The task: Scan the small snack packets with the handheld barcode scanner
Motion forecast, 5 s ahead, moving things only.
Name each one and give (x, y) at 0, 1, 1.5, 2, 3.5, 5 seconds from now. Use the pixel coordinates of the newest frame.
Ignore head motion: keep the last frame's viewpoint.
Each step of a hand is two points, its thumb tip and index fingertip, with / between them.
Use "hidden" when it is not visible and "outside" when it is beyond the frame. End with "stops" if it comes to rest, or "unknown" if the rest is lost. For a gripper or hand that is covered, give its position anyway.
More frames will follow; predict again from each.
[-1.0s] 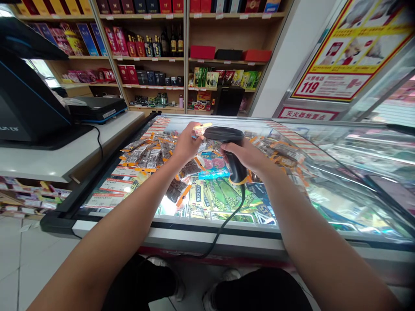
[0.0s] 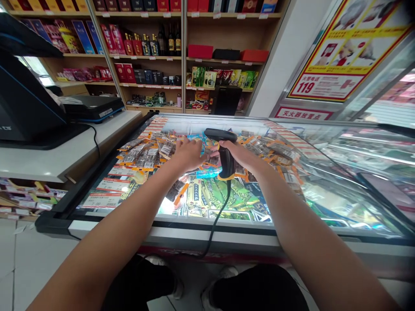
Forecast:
orange-edged snack packet: (211, 156) (191, 129) (179, 129) (167, 129) hidden hidden
left hand: (206, 155)/(202, 147) (192, 126)/(188, 127) unknown
right hand: (218, 141)/(217, 150) (222, 144)/(227, 153) (221, 145)/(228, 155) (225, 145)/(233, 153) (224, 149)/(227, 157) (226, 148)/(233, 161)

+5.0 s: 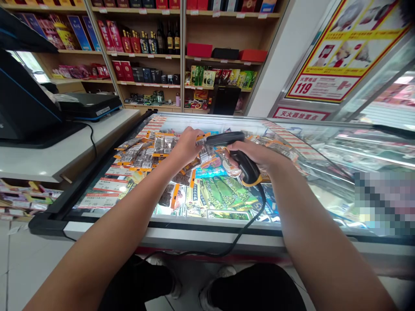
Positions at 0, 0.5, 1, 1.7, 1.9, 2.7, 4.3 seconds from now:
left hand: (201, 145)/(203, 135) (200, 144)/(204, 135) (165, 131)/(161, 130) (185, 127)/(186, 121) (180, 124)/(181, 117) (173, 127)/(163, 114) unknown
right hand: (226, 148)/(233, 160) (227, 147)/(232, 159) (224, 151)/(226, 158) (226, 145)/(228, 148) (223, 154)/(228, 158) (233, 147)/(241, 154) (228, 155)/(231, 158)

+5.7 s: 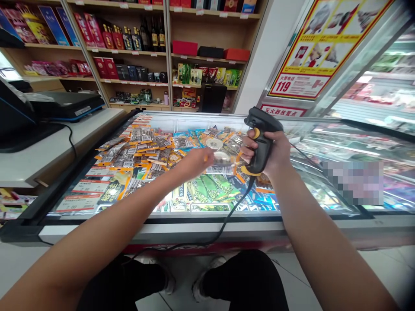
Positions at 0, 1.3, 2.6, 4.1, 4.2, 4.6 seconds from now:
orange-edged snack packet: hidden hidden hidden hidden (209, 149) (196, 157)
left hand: (213, 157)/(213, 160) (158, 127)/(157, 128) (182, 131)/(183, 133) (204, 147)/(211, 140) (195, 147)/(205, 140) (184, 148)/(194, 147)

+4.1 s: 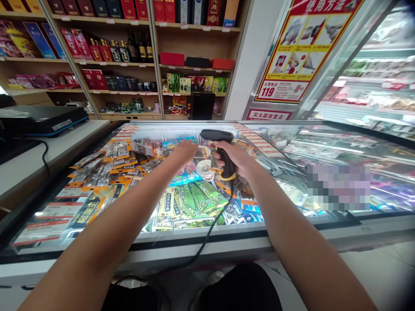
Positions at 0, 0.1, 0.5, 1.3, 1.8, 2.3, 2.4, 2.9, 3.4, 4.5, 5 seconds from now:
orange-edged snack packet: hidden (193, 159) (179, 169) hidden hidden hidden hidden hidden hidden hidden hidden
orange-edged snack packet: hidden hidden hidden hidden (209, 168) (192, 162) (187, 155) (170, 143) hidden hidden hidden
left hand: (188, 158)/(196, 150) (178, 158)/(189, 150) (165, 161)/(177, 158) (153, 171)/(157, 160) (187, 190)/(187, 169) (189, 163)/(185, 153) (182, 156)/(181, 149) (167, 144)/(166, 136) (162, 164)/(168, 155) (195, 188)/(200, 178) (194, 158)/(192, 152)
right hand: (212, 143)/(213, 147) (210, 151)/(215, 155) (205, 171)/(216, 175) (211, 158)/(217, 162) (209, 154)/(212, 159) (206, 146)/(203, 148) (207, 148)/(203, 149) (201, 161)/(208, 167) (231, 138)/(233, 150) (216, 152)/(219, 158) (207, 150)/(202, 150)

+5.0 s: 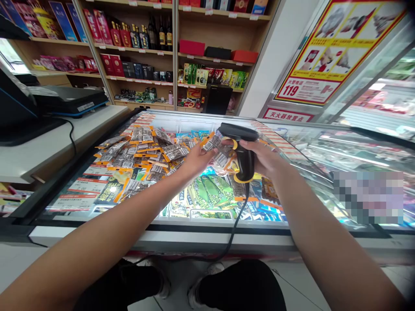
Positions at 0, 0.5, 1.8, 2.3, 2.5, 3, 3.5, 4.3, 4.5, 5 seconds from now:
orange-edged snack packet: hidden hidden hidden (227, 166) (219, 147) (193, 127) (188, 134) hidden hidden hidden
orange-edged snack packet: hidden hidden hidden hidden hidden hidden hidden (237, 157) (225, 155) (199, 138)
left hand: (217, 149)/(214, 144) (205, 143)/(195, 147) (181, 157)/(183, 151) (228, 169)/(220, 170) (214, 151)/(212, 154) (191, 128)/(188, 133) (187, 138)/(187, 129) (225, 166)/(221, 149) (228, 167)/(223, 152) (204, 130)/(208, 139)
right hand: (235, 142)/(227, 142) (231, 151)/(236, 154) (235, 168)/(234, 161) (236, 149)/(236, 147) (241, 142)/(238, 139) (234, 154)/(237, 156) (252, 136)/(250, 141) (247, 137)/(246, 140) (238, 135)/(234, 139) (243, 138)/(236, 143)

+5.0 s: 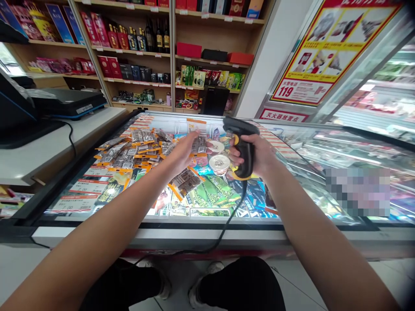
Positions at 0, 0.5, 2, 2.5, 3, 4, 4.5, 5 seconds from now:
orange-edged snack packet: (198, 138) (188, 135) hidden hidden hidden hidden hidden hidden
left hand: (202, 131)/(207, 139) (182, 118)/(199, 129) (198, 158)/(197, 144) (188, 182)/(210, 169) (221, 172)/(221, 152) (200, 143)/(199, 142) (200, 144)/(200, 140) (192, 159)/(194, 161)
right hand: (240, 138)/(233, 143) (224, 155)/(228, 160) (239, 148)/(242, 156) unknown

